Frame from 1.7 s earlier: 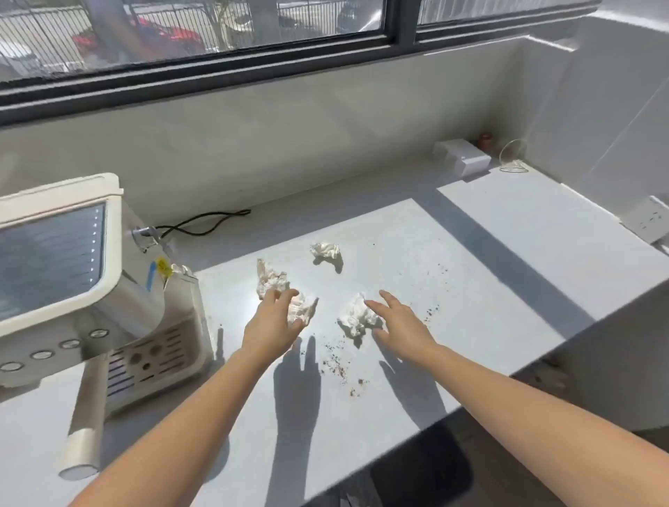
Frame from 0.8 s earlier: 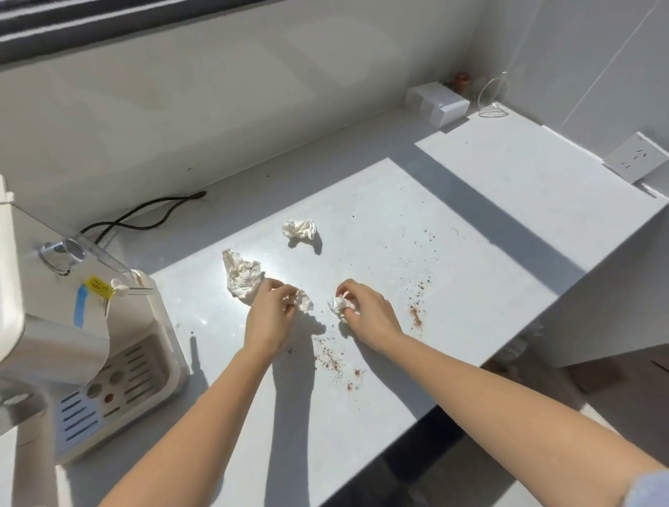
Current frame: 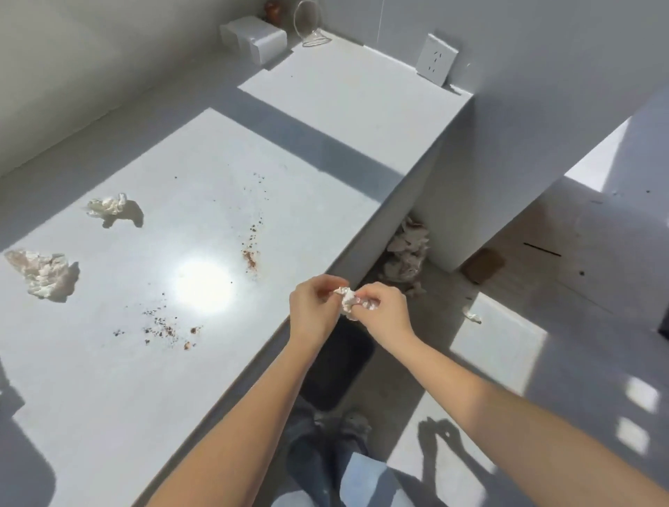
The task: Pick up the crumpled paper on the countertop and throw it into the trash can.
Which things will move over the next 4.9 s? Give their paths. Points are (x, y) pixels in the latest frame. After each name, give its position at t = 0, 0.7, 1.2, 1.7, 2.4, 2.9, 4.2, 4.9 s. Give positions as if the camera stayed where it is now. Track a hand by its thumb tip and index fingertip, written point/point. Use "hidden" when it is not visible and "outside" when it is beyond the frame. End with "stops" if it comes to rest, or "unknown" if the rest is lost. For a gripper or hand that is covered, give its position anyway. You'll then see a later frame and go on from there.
crumpled white paper: (343, 295) (316, 378) (320, 377) (319, 374) stops
crumpled white paper: (359, 304) (352, 365) (334, 353) stops
large crumpled white paper: (44, 273) (44, 273) (44, 273) (44, 273) (44, 273) (44, 273) (50, 246) hidden
small crumpled white paper: (108, 206) (108, 206) (108, 206) (108, 206) (108, 206) (108, 206) (132, 206) (301, 259)
left hand: (336, 298)/(350, 287) (321, 367)/(324, 368) (315, 363)/(315, 362) (343, 346)/(331, 331) (205, 261)/(167, 218) (69, 269)/(23, 251) (38, 238)/(44, 250) (258, 279)/(250, 306)
right hand: (347, 310)/(347, 303) (351, 358)/(350, 352) (349, 356)/(353, 356) (360, 332)/(361, 319) (236, 229)/(215, 194) (128, 221)/(110, 190) (147, 204)/(130, 210) (313, 257)/(298, 261)

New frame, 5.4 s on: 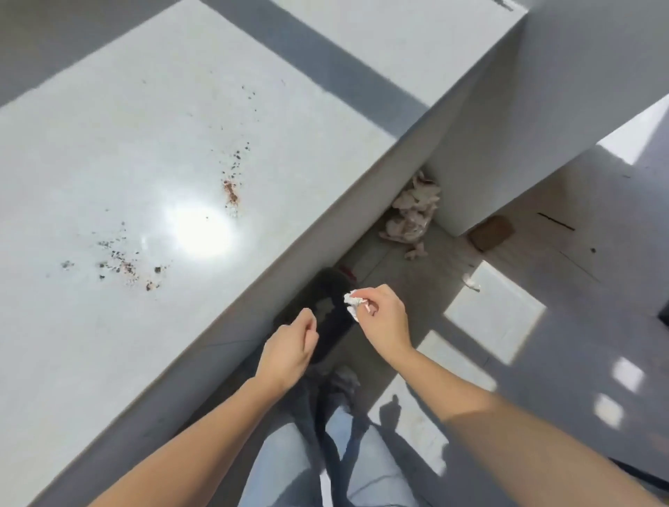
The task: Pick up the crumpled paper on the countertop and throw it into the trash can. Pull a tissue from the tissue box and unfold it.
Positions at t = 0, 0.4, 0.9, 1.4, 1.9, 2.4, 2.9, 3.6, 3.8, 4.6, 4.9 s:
small crumpled white paper: (355, 303) (339, 324) hidden hidden hidden hidden hidden hidden hidden hidden hidden
right hand: (364, 305)/(349, 297) (343, 323)/(339, 316) (342, 319)/(348, 300) (373, 282)/(365, 256) (308, 168)/(295, 122) outside unknown

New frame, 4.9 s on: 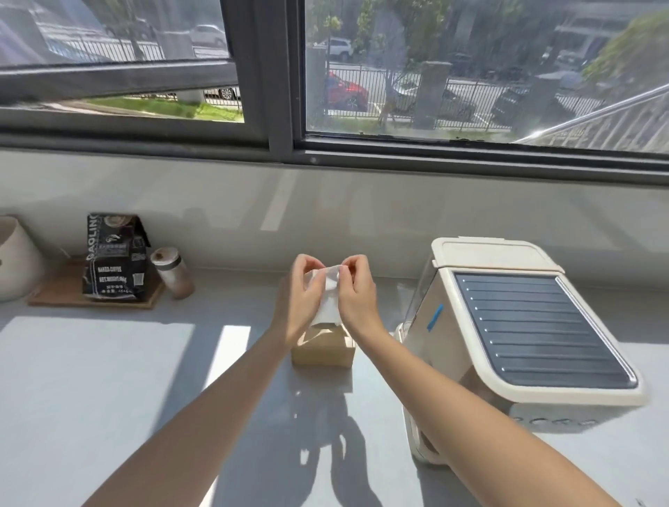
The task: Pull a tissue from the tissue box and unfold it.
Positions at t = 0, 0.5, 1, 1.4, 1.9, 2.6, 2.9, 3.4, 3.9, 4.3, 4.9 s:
white tissue: (327, 295) (334, 389) (326, 350) (328, 328) (326, 300) outside outside outside outside outside (624, 494)
left hand: (321, 272)/(323, 271) (316, 357)/(317, 346) (307, 323)/(304, 318) (308, 307)/(310, 307) (304, 265)/(276, 244) outside/(627, 503) outside outside outside outside outside/(621, 469)
right hand: (345, 269)/(341, 273) (347, 363)/(345, 345) (341, 327)/(335, 328) (348, 307)/(339, 304) (359, 271)/(348, 271) outside/(641, 445) outside outside outside outside outside

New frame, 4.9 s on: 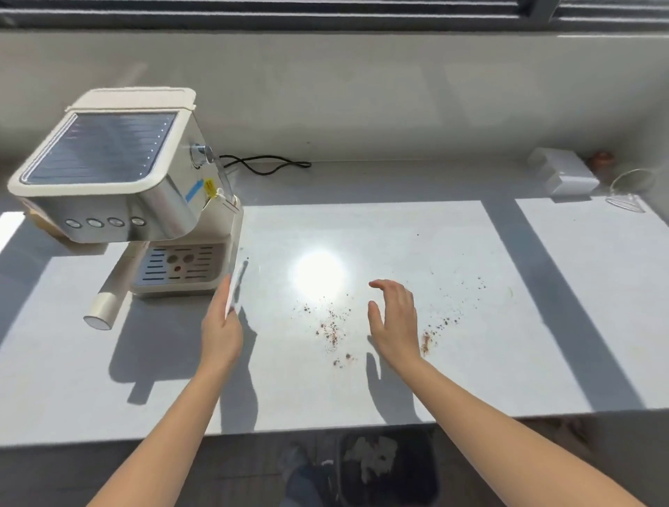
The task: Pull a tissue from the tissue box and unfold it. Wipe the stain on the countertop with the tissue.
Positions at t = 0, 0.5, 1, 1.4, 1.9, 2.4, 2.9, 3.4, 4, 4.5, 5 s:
white tissue: (232, 287) (257, 335) (274, 320) (331, 314) (364, 344) (284, 324) (364, 361) (264, 350) (378, 360) (295, 315) (352, 288)
left hand: (229, 313)/(231, 270) (260, 339)/(252, 326) (288, 323)/(268, 297) (338, 318)/(332, 287) (371, 353)/(368, 319) (292, 334)/(290, 308) (390, 368)/(369, 334) (289, 343)/(264, 323) (406, 352)/(369, 333) (299, 309)/(287, 291) (362, 291)/(367, 267)
right hand: (373, 304)/(369, 286) (507, 344)/(525, 332) stops

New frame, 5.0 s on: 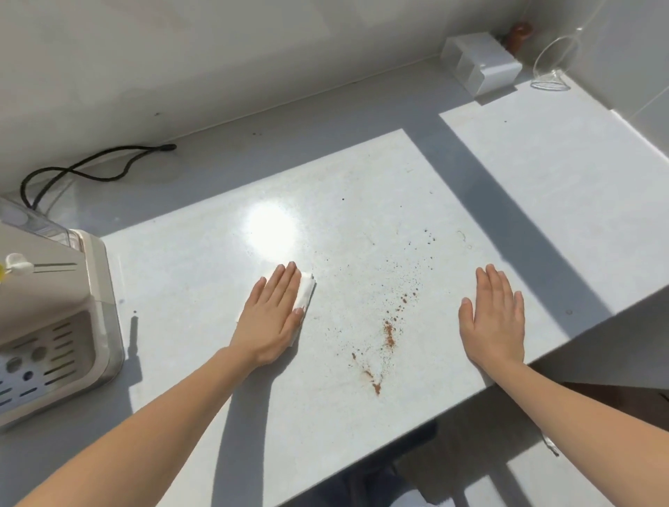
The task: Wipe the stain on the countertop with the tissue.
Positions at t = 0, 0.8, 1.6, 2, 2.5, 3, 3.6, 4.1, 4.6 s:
white tissue: (284, 303) (309, 338) (309, 358) (272, 354) (177, 396) (253, 349) (348, 259) (292, 236) (356, 285)
left hand: (297, 304)/(293, 267) (322, 359)/(330, 320) (333, 366)/(323, 326) (295, 354)/(272, 319) (200, 394)/(176, 362) (276, 348)/(254, 313) (357, 270)/(361, 236) (301, 247)/(306, 216) (361, 308)/(378, 277)

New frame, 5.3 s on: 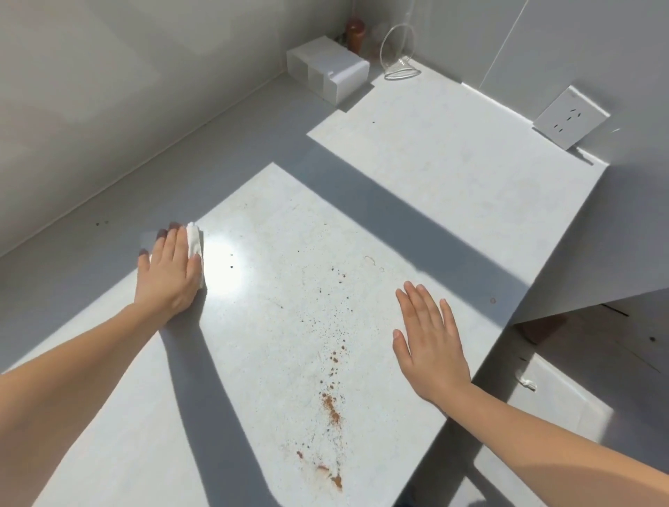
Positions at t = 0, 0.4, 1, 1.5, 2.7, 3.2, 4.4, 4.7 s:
white tissue: (176, 249) (296, 254) (295, 370) (205, 293) (341, 342) (321, 348) (362, 298) (359, 295)
left hand: (194, 252)/(183, 227) (299, 272)/(317, 242) (298, 397)/(318, 357) (215, 293)/(210, 265) (336, 369)/(382, 364) (173, 368)/(160, 347) (180, 363)/(154, 338) (186, 365)/(155, 338)
right hand: (401, 328)/(405, 292) (400, 328)/(404, 290) (401, 328)/(406, 290) (400, 328)/(404, 292) (398, 328)/(404, 290) (333, 318)/(326, 301) (340, 284)/(338, 281) (356, 307)/(342, 278)

